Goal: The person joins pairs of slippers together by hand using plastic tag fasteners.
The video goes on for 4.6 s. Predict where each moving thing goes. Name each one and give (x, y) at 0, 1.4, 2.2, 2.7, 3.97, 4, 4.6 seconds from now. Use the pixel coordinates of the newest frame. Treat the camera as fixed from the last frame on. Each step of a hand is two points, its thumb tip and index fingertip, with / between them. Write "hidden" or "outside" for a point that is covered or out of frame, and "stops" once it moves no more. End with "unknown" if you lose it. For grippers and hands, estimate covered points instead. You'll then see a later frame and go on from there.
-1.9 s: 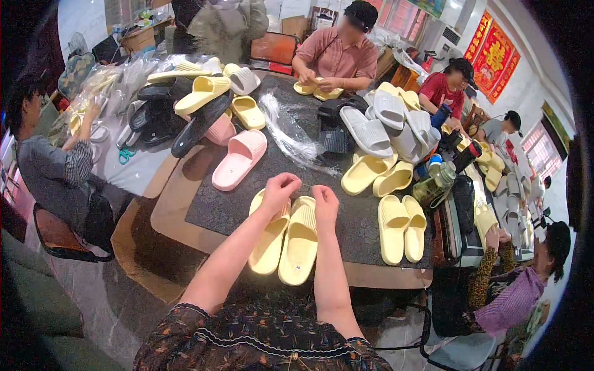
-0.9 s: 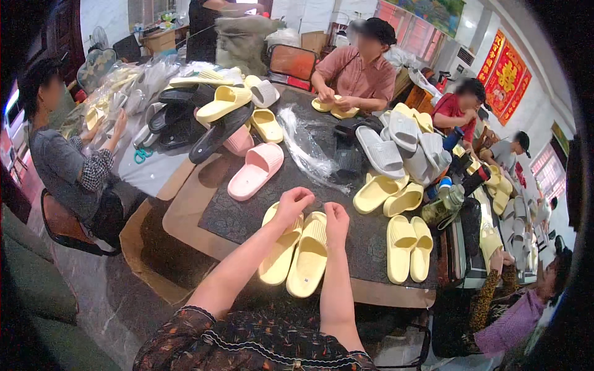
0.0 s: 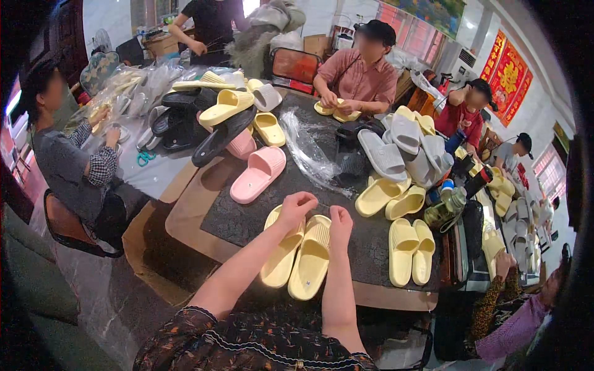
right hand: (333, 207)/(331, 208) (328, 210)/(326, 209) (332, 207)/(330, 208) (329, 208)/(326, 209) (294, 251)/(310, 246) (293, 250)/(311, 243) (295, 246)/(313, 246)

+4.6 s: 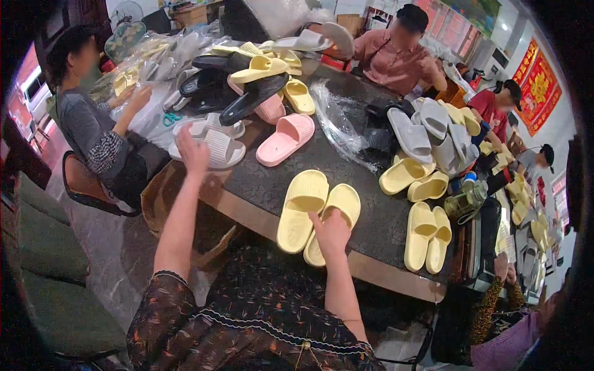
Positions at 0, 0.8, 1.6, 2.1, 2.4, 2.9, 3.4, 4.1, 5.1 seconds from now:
pair of yellow slippers: (318, 215) (354, 246) (384, 243) (405, 244) (427, 239) stops
pair of light gray slippers: (210, 144) (239, 208) (315, 227) stops
left hand: (198, 142)/(191, 123) (234, 201)/(223, 201) (306, 213)/(302, 205) (328, 192)/(329, 187) (334, 176)/(332, 175) (336, 170)/(335, 168) (340, 173)/(341, 172) (335, 175)/(335, 176) (391, 201)/(407, 179)
right hand: (314, 214)/(331, 216) (355, 252)/(364, 252) (387, 243)/(395, 248) (408, 244)/(414, 246) (435, 228)/(446, 228) (341, 181)/(343, 182) (346, 179)/(345, 180) (341, 178)/(340, 178) (402, 195)/(423, 184)

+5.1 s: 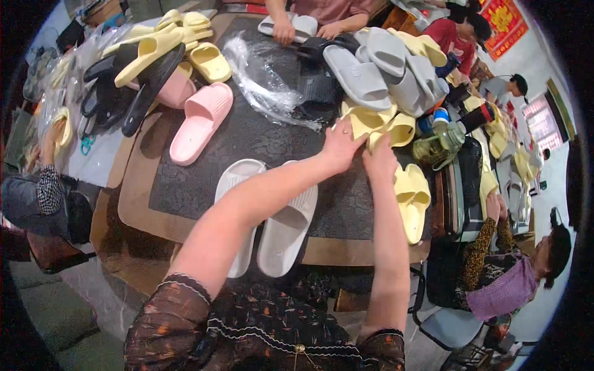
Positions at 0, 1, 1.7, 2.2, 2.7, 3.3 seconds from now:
yellow slipper: (364, 122) (382, 90) (381, 85) (379, 76) stops
yellow slipper: (394, 133) (426, 113) (426, 113) (412, 117) (400, 125) (409, 124)
left hand: (350, 160)/(366, 131) (372, 100)/(372, 80) (349, 104)/(353, 96) (355, 91)/(356, 85) (360, 96)/(359, 91) (360, 100)/(359, 94)
right hand: (362, 151)/(387, 134) (438, 120)/(443, 103) (425, 130)/(433, 112) (401, 151)/(415, 136) (353, 138)/(366, 132) (353, 132)/(382, 140)

